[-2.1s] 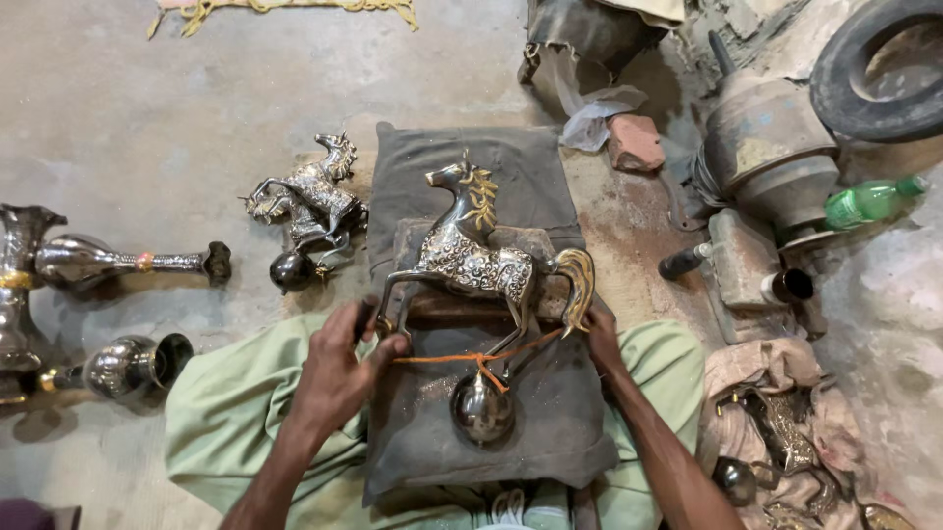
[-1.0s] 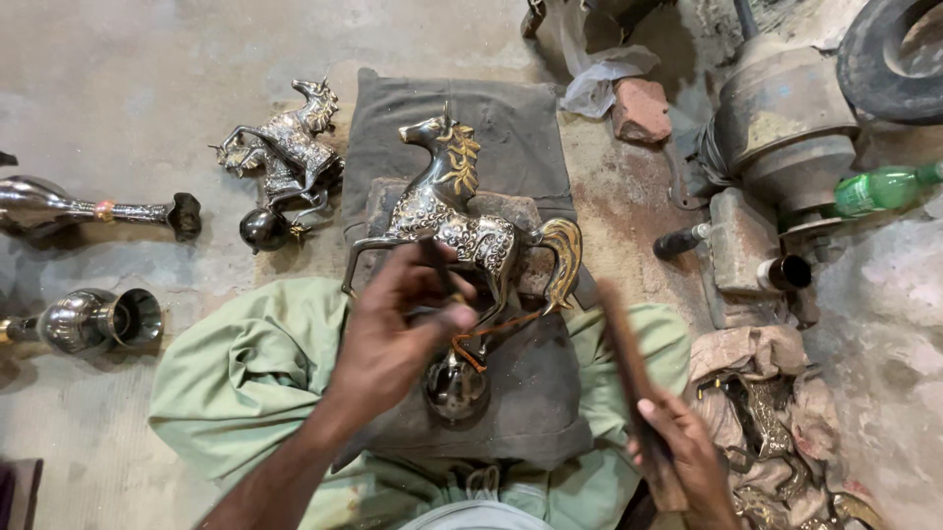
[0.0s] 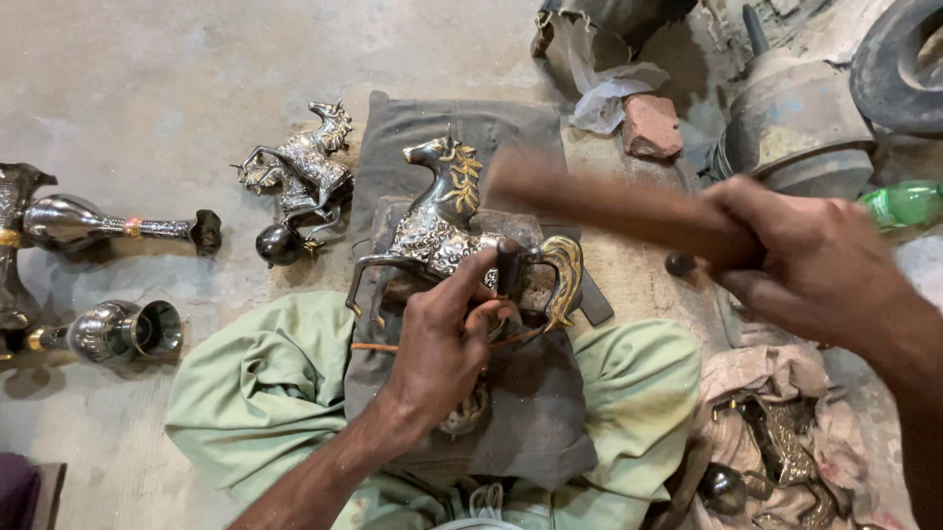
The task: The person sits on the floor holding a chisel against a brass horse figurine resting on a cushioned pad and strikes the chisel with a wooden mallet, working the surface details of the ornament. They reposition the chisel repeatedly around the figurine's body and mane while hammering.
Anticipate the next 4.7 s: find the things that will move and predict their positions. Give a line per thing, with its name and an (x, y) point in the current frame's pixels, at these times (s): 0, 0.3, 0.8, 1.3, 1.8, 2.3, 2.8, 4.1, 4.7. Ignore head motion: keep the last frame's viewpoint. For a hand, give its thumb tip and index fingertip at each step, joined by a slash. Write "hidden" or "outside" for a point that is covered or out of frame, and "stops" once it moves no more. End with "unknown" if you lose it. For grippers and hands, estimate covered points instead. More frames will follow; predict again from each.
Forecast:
small dark metal chisel: (507, 269) (508, 272) (506, 282) (511, 276) (515, 280) (509, 294) (510, 299) (508, 307) (513, 300)
wooden stick mallet: (626, 211) (621, 224) (613, 242) (637, 203) (632, 198) (597, 250) (600, 246) (589, 258) (634, 199)
left hand: (479, 306)/(495, 245) (471, 313)/(500, 247) (469, 315)/(497, 252) (471, 315)/(504, 252) (466, 321)/(504, 257) (465, 324)/(508, 260) (474, 331)/(505, 266) (463, 341)/(507, 275) (465, 343)/(502, 282)
right hand: (724, 269)/(726, 229) (729, 283)/(718, 235) (713, 288)/(710, 246) (697, 271)/(708, 237) (691, 288)/(697, 249) (710, 291)/(695, 242) (717, 290)/(704, 249) (718, 294)/(705, 262) (685, 289)/(697, 259)

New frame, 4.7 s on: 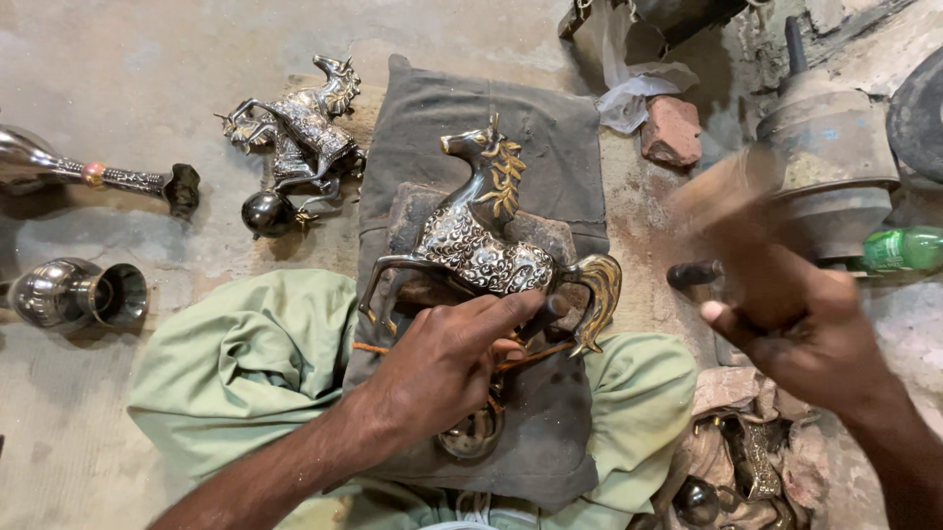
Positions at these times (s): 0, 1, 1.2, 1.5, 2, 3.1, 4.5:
small dark metal chisel: (544, 314) (535, 317) (534, 316) (533, 316) (529, 318) (465, 324) (550, 294)
wooden stick mallet: (747, 247) (752, 247) (733, 254) (691, 271) (673, 293) (717, 256) (672, 372)
left hand: (484, 351)/(536, 293) (482, 356)/(530, 296) (487, 354)/(527, 296) (480, 358)/(523, 296) (480, 359)/(519, 300) (449, 365)/(462, 307) (503, 317)/(551, 275)
right hand: (716, 318)/(733, 288) (717, 339)/(728, 312) (714, 338)/(725, 308) (712, 343)/(724, 311) (745, 360)/(731, 316) (659, 345)/(671, 326) (667, 419)/(736, 380)

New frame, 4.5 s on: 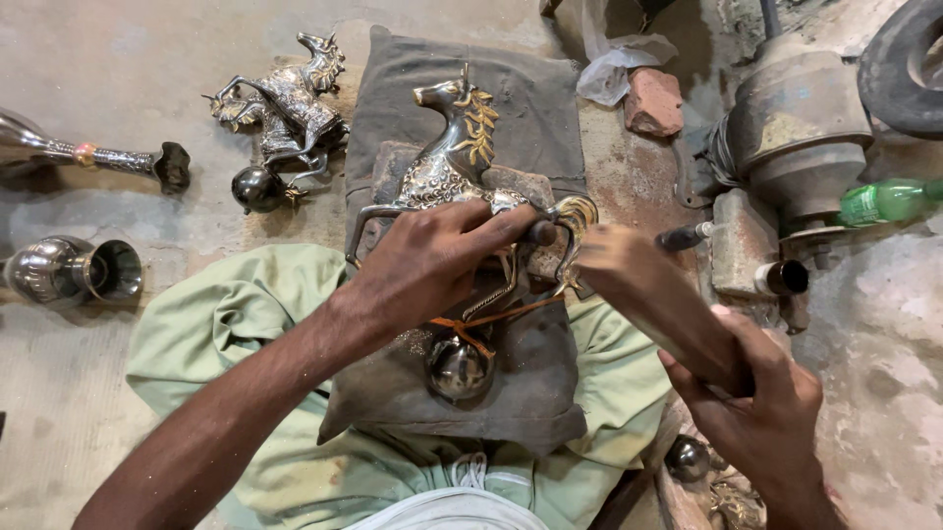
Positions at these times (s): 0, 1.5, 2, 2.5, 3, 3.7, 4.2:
wooden stick mallet: (666, 309) (712, 294) (683, 286) (632, 288) (640, 281) (637, 274) (665, 273)
right hand: (664, 359)/(729, 308) (670, 345)/(716, 314) (667, 350)/(725, 304) (661, 354)/(711, 309) (668, 348)/(716, 297) (664, 343)/(712, 290) (668, 334)/(731, 294)

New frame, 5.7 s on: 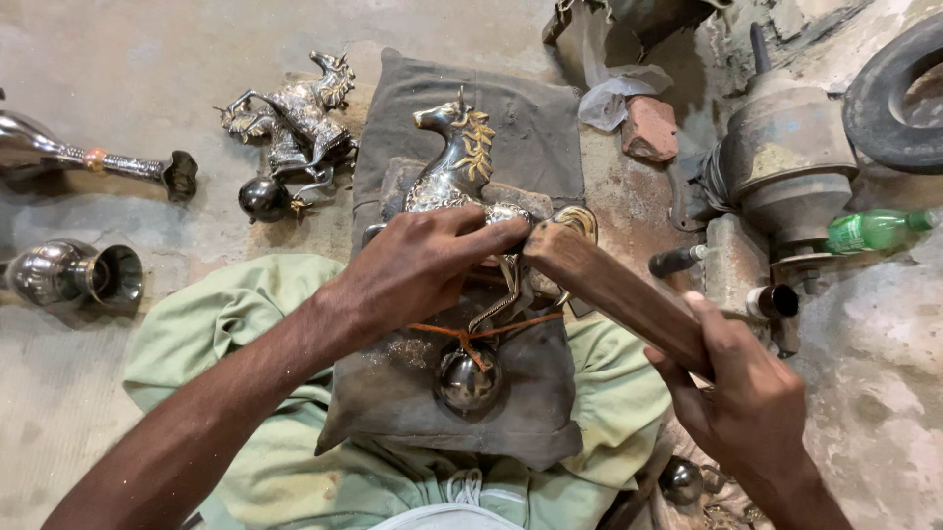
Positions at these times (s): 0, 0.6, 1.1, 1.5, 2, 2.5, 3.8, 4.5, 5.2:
small dark metal chisel: (517, 249) (524, 243) (503, 247) (500, 244) (496, 244) (507, 243) (503, 241) (495, 240) (487, 240)
wooden stick mallet: (622, 297) (689, 301) (616, 292) (614, 292) (611, 298) (658, 300) (675, 298) (624, 278) (613, 284)
left hand: (478, 271)/(529, 223) (461, 266)/(521, 219) (453, 261)/(516, 218) (453, 260)/(511, 217) (455, 258)/(504, 217) (448, 263)/(503, 216) (455, 262)/(496, 218) (447, 262)/(490, 218) (435, 255)/(491, 216)
right hand: (653, 360)/(698, 307) (656, 349)/(713, 297) (653, 356)/(700, 304) (653, 353)/(696, 293) (647, 351)/(691, 306) (648, 332)/(713, 288) (660, 332)/(732, 271) (652, 333)/(693, 276) (649, 340)/(686, 294)

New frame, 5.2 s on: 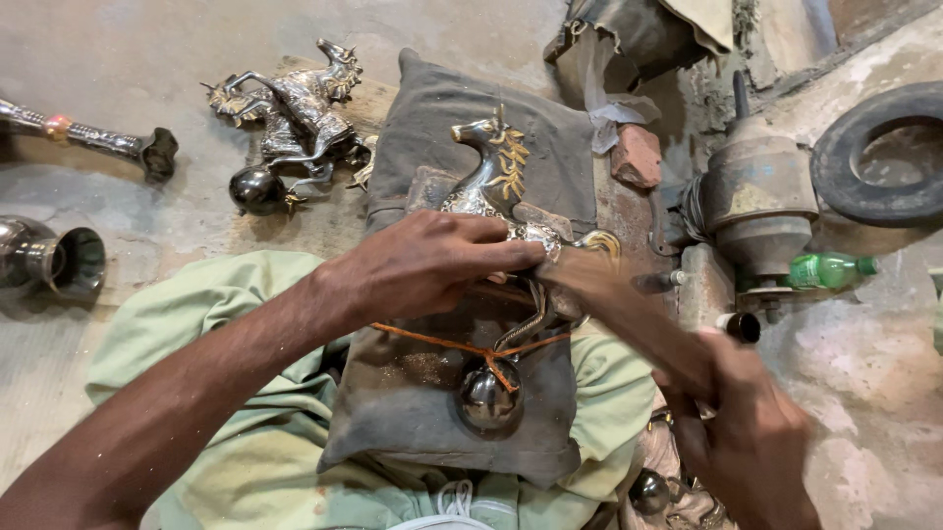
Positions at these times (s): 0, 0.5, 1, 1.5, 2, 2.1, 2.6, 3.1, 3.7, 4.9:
small dark metal chisel: (529, 272) (538, 272) (543, 275) (542, 274) (535, 272) (544, 276) (533, 276) (545, 277) (552, 276) (554, 277)
wooden stick mallet: (635, 321) (640, 324) (723, 372) (644, 324) (622, 335) (667, 346) (611, 317) (647, 331) (621, 316) (651, 335)
left hand: (470, 281)/(538, 251) (463, 284)/(541, 252) (494, 301)/(544, 257) (504, 303)/(546, 257) (503, 302)/(544, 260) (504, 301)/(542, 261) (501, 296)/(537, 266) (508, 299)/(542, 267) (488, 287)/(542, 264) (481, 287)/(545, 265)
right hand: (665, 376)/(710, 338) (655, 381)/(707, 351) (666, 376)/(742, 358) (644, 382)/(697, 343) (628, 381)/(687, 345) (626, 376)/(681, 338) (614, 371)/(662, 342) (612, 367)/(686, 333) (602, 369)/(666, 341) (593, 369)/(641, 348)

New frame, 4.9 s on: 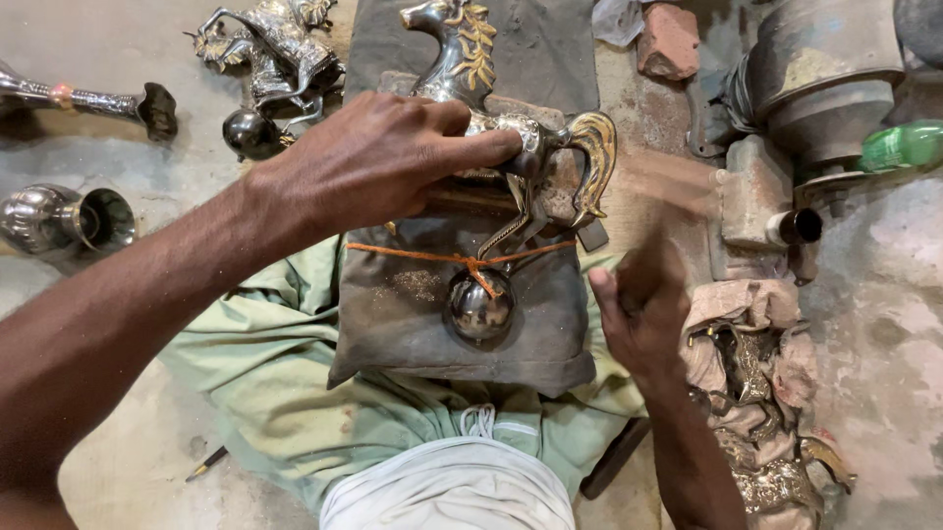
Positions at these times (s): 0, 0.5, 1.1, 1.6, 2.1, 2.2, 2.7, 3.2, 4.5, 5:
small dark metal chisel: (522, 163) (517, 165) (512, 168) (509, 161) (515, 162) (514, 161) (509, 156) (504, 154) (489, 145) (489, 134)
wooden stick mallet: (659, 228) (592, 217) (621, 238) (588, 223) (596, 222) (676, 234) (726, 256) (680, 230) (627, 211) (654, 205)
left hand: (443, 186)/(506, 148) (436, 187)/(508, 147) (446, 176)/(504, 151) (447, 175)/(506, 143) (444, 175)/(506, 138) (449, 176)/(506, 138) (477, 196)/(498, 143) (464, 193)/(509, 136) (458, 192)/(484, 133) (452, 187)/(494, 117)
right hand: (594, 273)/(648, 244) (590, 277)/(638, 249) (592, 275)/(648, 245) (588, 280)/(634, 250) (600, 279)/(644, 251) (613, 271)/(665, 254) (613, 271)/(639, 266) (610, 271)/(634, 276) (611, 274)/(666, 241) (622, 273)/(684, 240)

